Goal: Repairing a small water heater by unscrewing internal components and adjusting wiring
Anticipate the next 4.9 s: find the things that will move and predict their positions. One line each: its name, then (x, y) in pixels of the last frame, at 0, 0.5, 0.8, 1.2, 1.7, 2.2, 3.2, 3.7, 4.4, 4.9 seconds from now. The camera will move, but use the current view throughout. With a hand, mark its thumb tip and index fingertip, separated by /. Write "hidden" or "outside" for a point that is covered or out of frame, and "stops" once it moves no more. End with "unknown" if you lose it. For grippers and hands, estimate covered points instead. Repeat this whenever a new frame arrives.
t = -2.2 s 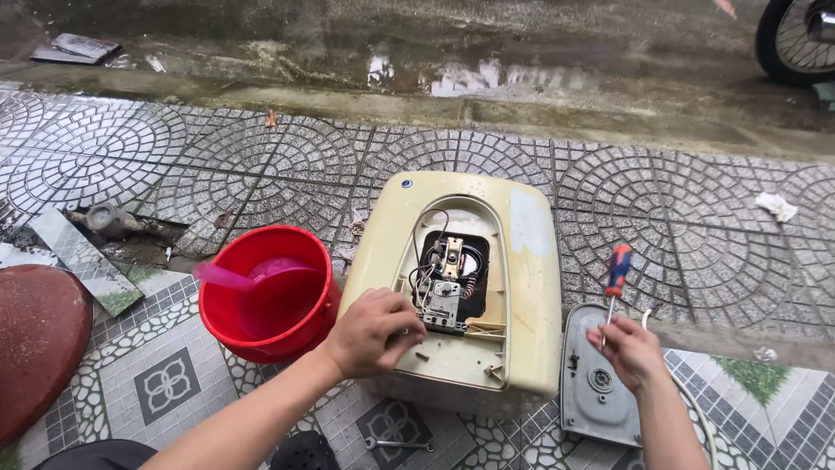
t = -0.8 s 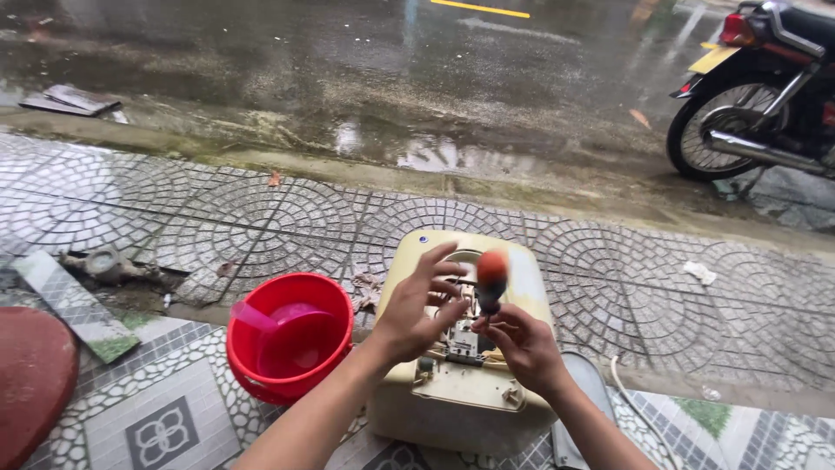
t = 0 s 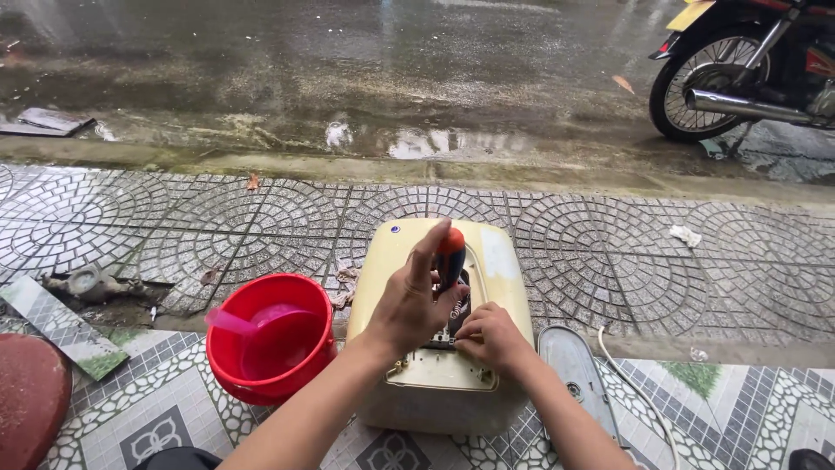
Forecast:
orange and blue screwdriver: (449, 272) (463, 281) (462, 281) (466, 279) (474, 283) (469, 292) (467, 292) stops
left hand: (462, 286)/(444, 218) (474, 299)/(464, 244) (475, 297)/(464, 245) (486, 281)/(470, 245) (493, 278)/(492, 258) (491, 271)/(494, 261) (479, 261)/(489, 245) (481, 266)/(492, 249) (486, 269)/(493, 256) (477, 262)/(488, 248)
right hand: (458, 345)/(458, 341) (457, 344)/(462, 341) (456, 343)/(460, 342) (457, 343)/(460, 340) (458, 343)/(462, 340) (455, 343)/(460, 338) (456, 342)/(465, 338) (456, 343)/(464, 339) (444, 342)/(449, 328) (447, 344)/(446, 325)

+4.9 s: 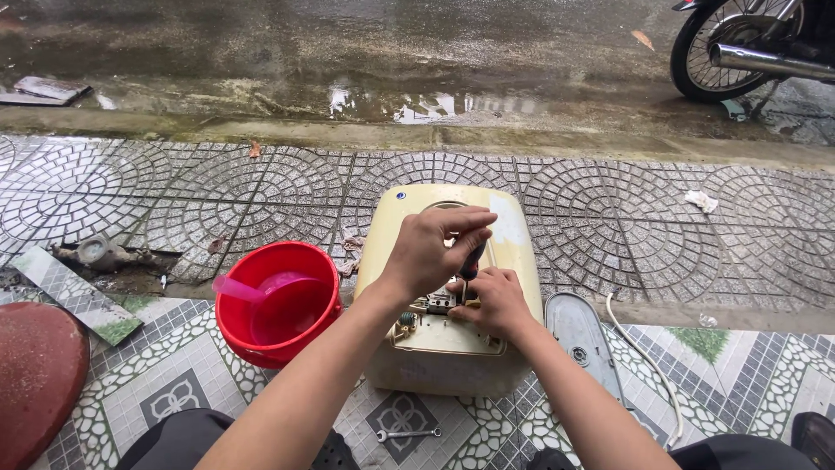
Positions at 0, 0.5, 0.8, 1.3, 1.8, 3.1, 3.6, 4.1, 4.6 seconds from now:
orange and blue screwdriver: (470, 264) (466, 259) (467, 258) (465, 257) (473, 259) (492, 257) stops
left hand: (485, 229)/(497, 213) (473, 225)/(484, 208) (480, 226)/(486, 208) (473, 219)/(482, 200) (494, 235)/(498, 213) (437, 243)/(444, 243) (429, 272)/(438, 265) (416, 248)/(428, 251) (444, 301)/(452, 292)
right hand: (453, 313)/(452, 293) (452, 313)/(453, 281) (457, 312)/(451, 287) (461, 313)/(454, 284) (463, 313)/(464, 306) (459, 284)/(461, 278) stops

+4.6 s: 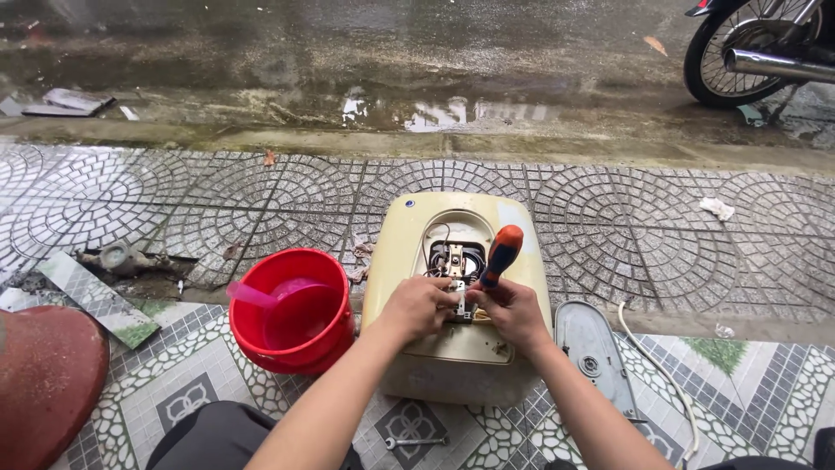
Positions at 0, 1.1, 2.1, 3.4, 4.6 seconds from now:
orange and blue screwdriver: (496, 266) (487, 259) (482, 266) (481, 249) (486, 255)
left hand: (452, 310)/(460, 301) (515, 267)/(501, 216) (498, 245)/(499, 221) (489, 243)/(491, 212) (501, 252)/(500, 220)
right hand: (470, 293)/(470, 285) (473, 305)/(481, 301) (472, 322)/(478, 320) (479, 310)/(481, 312) (479, 317)/(481, 319)

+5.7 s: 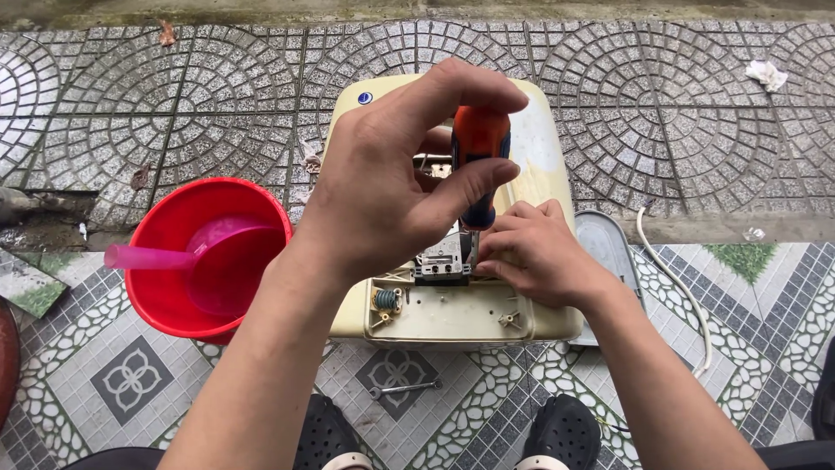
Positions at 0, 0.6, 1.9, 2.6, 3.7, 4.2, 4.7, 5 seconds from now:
orange and blue screwdriver: (479, 179) (495, 201) (505, 240) (519, 230) (506, 237) (515, 227) (509, 208) (498, 181)
left hand: (511, 162)/(514, 108) (556, 178)/(540, 129) (554, 198)/(578, 170) (548, 198)/(566, 168) (537, 185)/(563, 136) (550, 191)/(595, 131) (547, 180)/(522, 44) (501, 296)/(456, 160)
right hand: (479, 270)/(480, 271) (482, 270)/(470, 262) (488, 257)/(512, 194) (498, 247)/(498, 188) (489, 244)/(499, 155) (509, 235)/(499, 107) (490, 229)/(494, 180) (469, 207)/(520, 158)

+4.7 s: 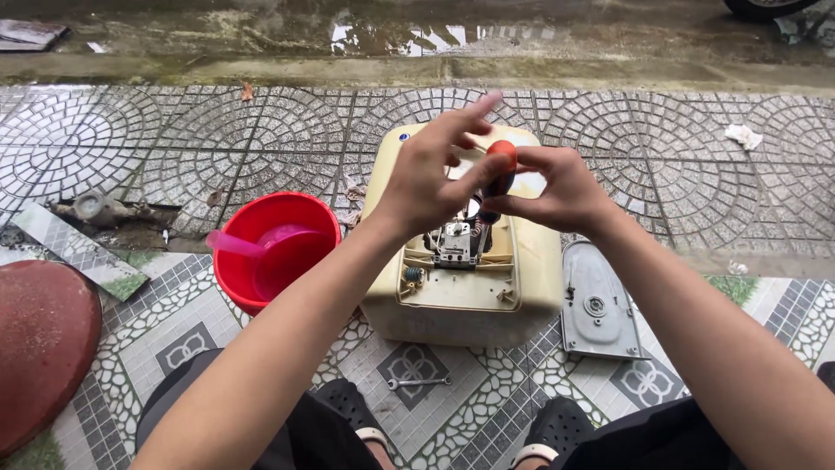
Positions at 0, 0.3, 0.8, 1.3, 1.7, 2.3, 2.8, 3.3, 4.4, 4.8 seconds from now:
orange and blue screwdriver: (494, 187) (492, 180) (485, 197) (464, 174) (458, 151) (491, 152) (508, 163) (505, 151) (507, 129) (494, 144)
cream water heater: (461, 235) (461, 235) (461, 235) (450, 216) (446, 193) (467, 189) (464, 201) (467, 203) (471, 197) (471, 197)
left hand: (511, 162)/(498, 96) (492, 252)/(466, 167) (493, 228)/(480, 213) (473, 208)/(460, 193) (470, 179)/(457, 168) (440, 181)/(368, 164) (436, 219)/(372, 185) (440, 221)/(383, 191) (432, 201)/(380, 167) (515, 124)/(519, 84)
right hand: (485, 206)/(488, 174) (473, 196)/(506, 166) (486, 258)/(497, 193) (451, 294)/(490, 231) (463, 237)/(484, 179) (479, 188)/(483, 180) (488, 183)/(498, 177) (492, 182)/(503, 177) (491, 163)/(499, 152) (488, 174)/(497, 169)

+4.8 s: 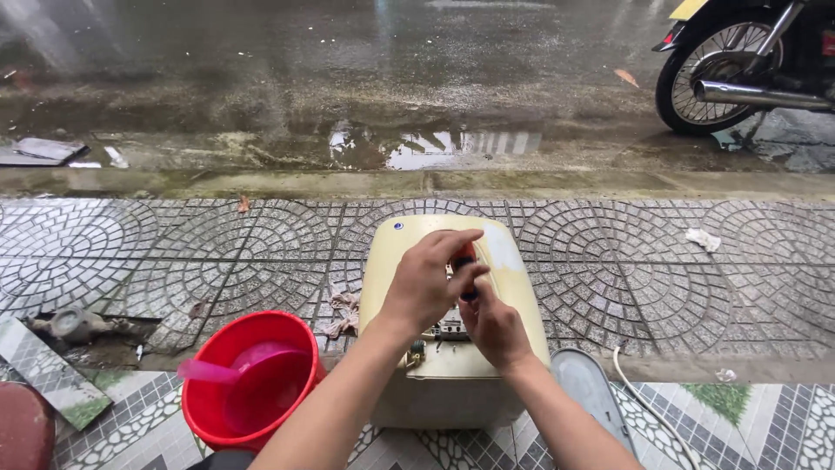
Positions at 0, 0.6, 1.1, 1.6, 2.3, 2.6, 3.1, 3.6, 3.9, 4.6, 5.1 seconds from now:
orange and blue screwdriver: (466, 277) (477, 270) (480, 276) (484, 281) (473, 288) (467, 292) (475, 307) (472, 290) (475, 292) (471, 294) (474, 300)
cream water heater: (449, 320) (449, 320) (449, 320) (449, 320) (451, 316) (447, 321) (449, 329) (441, 332) (443, 338) (443, 345) (443, 345)
left hand: (481, 266)/(481, 231) (499, 247)/(498, 226) (497, 252)/(497, 228) (501, 259)/(505, 232) (493, 268)/(501, 240) (485, 273)/(491, 254) (491, 288)/(499, 265) (491, 271)/(499, 245) (495, 275)/(502, 247) (484, 273)/(489, 248) (491, 277)/(493, 255)
right hand: (463, 300)/(472, 295) (470, 286)/(482, 263) (461, 296)/(470, 255) (468, 299)/(481, 255) (487, 322)/(531, 290) (479, 339)/(531, 301) (502, 357)/(529, 299) (470, 367)/(525, 312) (493, 366)/(526, 308) (485, 317)/(487, 245) (470, 317)/(480, 255)

